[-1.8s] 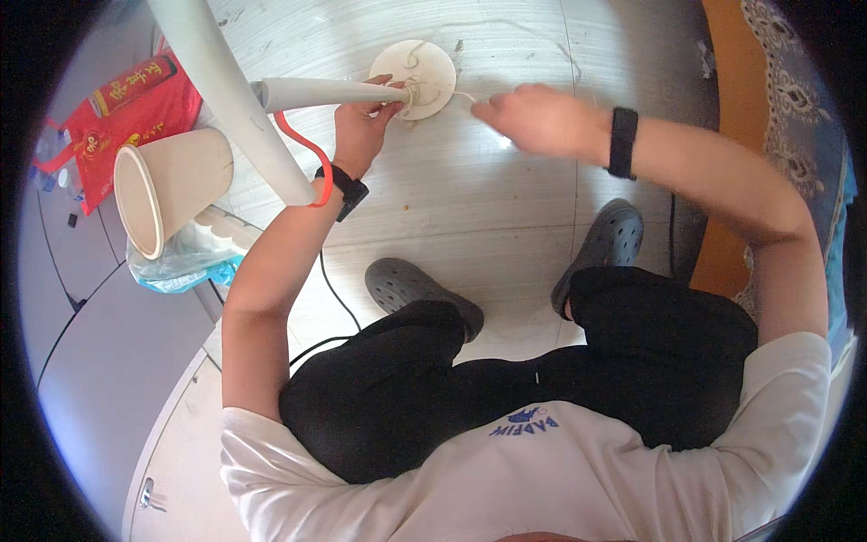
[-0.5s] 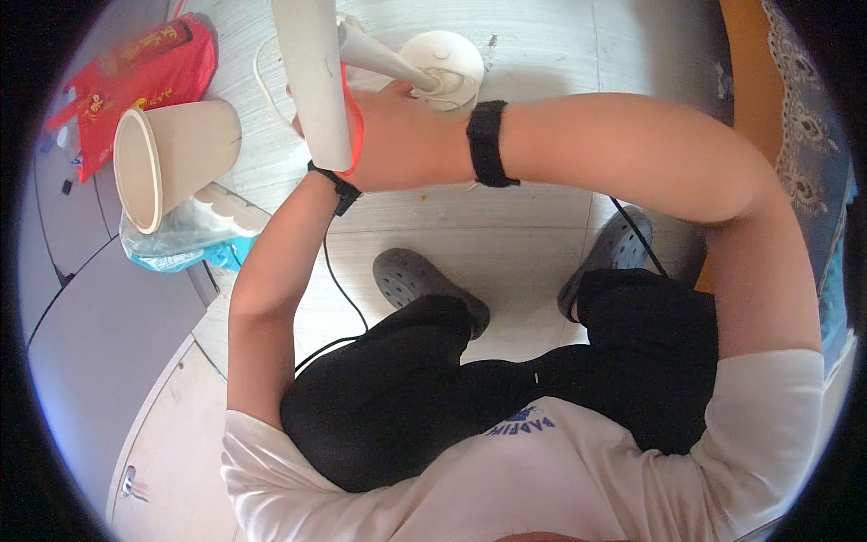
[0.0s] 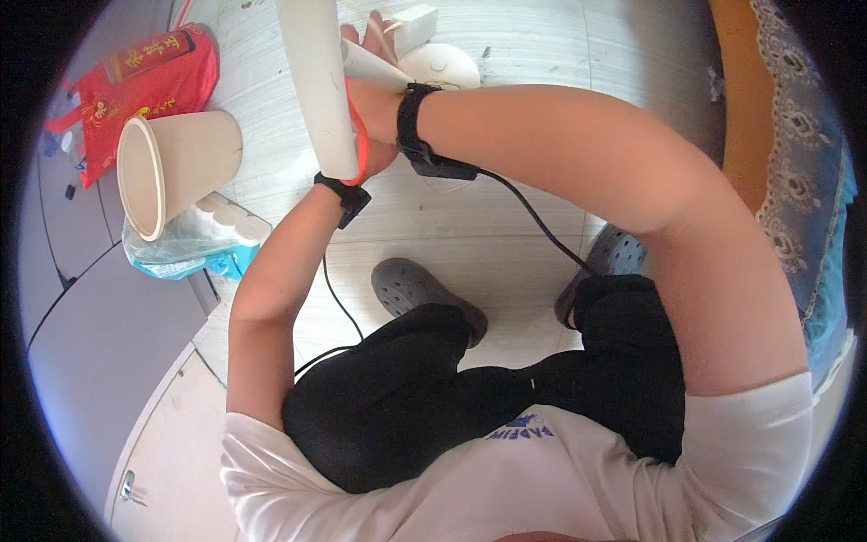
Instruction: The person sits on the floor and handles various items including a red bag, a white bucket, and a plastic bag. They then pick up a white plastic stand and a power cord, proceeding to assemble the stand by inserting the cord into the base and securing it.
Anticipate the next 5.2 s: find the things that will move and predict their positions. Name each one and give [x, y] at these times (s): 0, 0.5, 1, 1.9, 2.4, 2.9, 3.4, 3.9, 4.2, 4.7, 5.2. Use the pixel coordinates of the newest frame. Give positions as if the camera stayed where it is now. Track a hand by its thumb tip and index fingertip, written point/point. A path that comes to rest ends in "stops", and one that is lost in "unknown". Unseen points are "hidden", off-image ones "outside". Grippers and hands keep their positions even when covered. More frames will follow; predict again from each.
white power cord with plug adapter: [401, 30] [439, 88] [471, 109] [436, 111] [435, 108] [438, 104] [438, 91] [447, 30] [475, 46] [481, 50] [497, 55]
left hand: [409, 81]/[396, 37] [418, 92]/[393, 46] [424, 116]/[422, 113] [424, 117]/[426, 106] [423, 111]/[427, 92] [428, 110]/[429, 94] [430, 114]/[425, 100] [430, 95]/[418, 71] [408, 97]/[404, 80] [437, 103]/[418, 68] [417, 99]/[428, 78]
right hand: [325, 121]/[318, 93] [343, 123]/[337, 99] [495, 103]/[496, 103] [589, 38]/[593, 34] [447, 75]/[436, 70] [442, 66]/[427, 64] outside [561, 40]/[564, 40] [564, 50]/[573, 48] [579, 62]/[587, 58] [602, 61]/[605, 57]

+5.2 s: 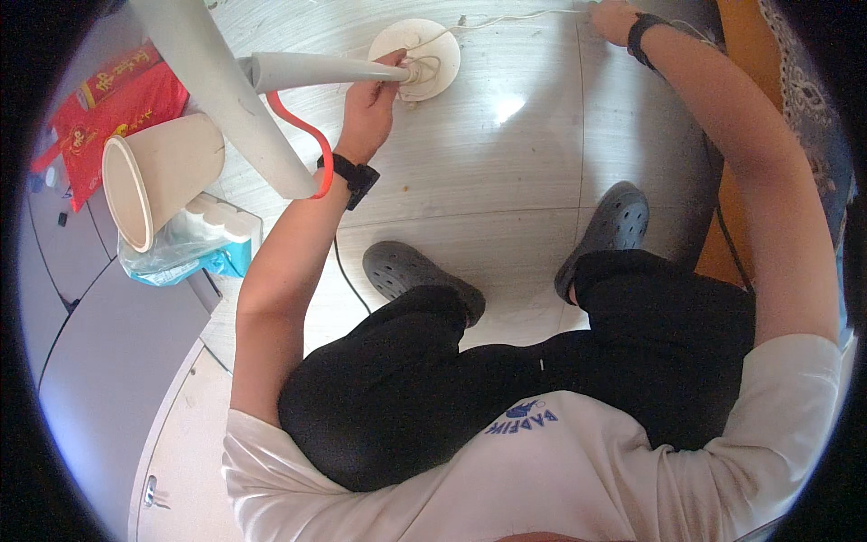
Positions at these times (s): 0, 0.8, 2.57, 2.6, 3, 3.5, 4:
white power cord with plug adapter: [481, 23] [421, 254] [413, 70] [391, 21] [471, 36] [406, 85] [501, 156]
left hand: [394, 76]/[405, 53] [395, 80]/[400, 62] [335, 53]/[344, 29] [329, 54]/[337, 29] [369, 68]/[368, 20] [339, 99]/[337, 90] [493, 234]/[514, 187]
right hand: [597, 24]/[600, 20] [502, 251]/[494, 245] [453, 32]/[435, 19] [454, 32]/[431, 15] [591, 59]/[608, 11] [525, 32]/[520, 3] [372, 69]/[318, 59]

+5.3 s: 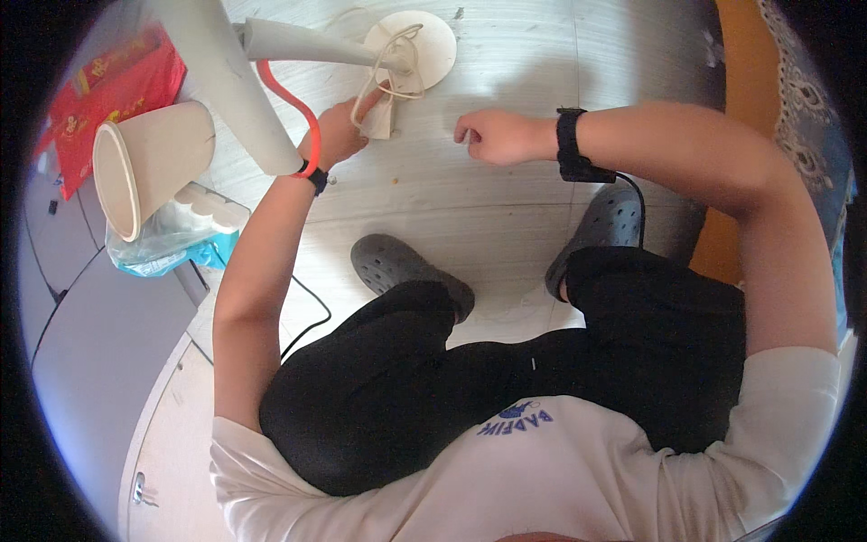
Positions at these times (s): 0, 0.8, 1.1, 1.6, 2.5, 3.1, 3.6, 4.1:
white power cord with plug adapter: [382, 84] [447, 62] [446, 41] [421, 38] [418, 46] [444, 135] [420, 44] [407, 40]
left hand: [363, 134]/[385, 85] [460, 182]/[482, 168] [402, 130]/[408, 125] [338, 73]/[322, 53] [319, 101]/[313, 99] [479, 126]/[493, 113] [484, 235]/[529, 186] [327, 65]/[333, 62]
right hand: [474, 148]/[461, 141] [523, 166]/[489, 146] [574, 71]/[564, 43] outside [469, 16]/[468, 19] [473, 171]/[465, 135] outside unknown

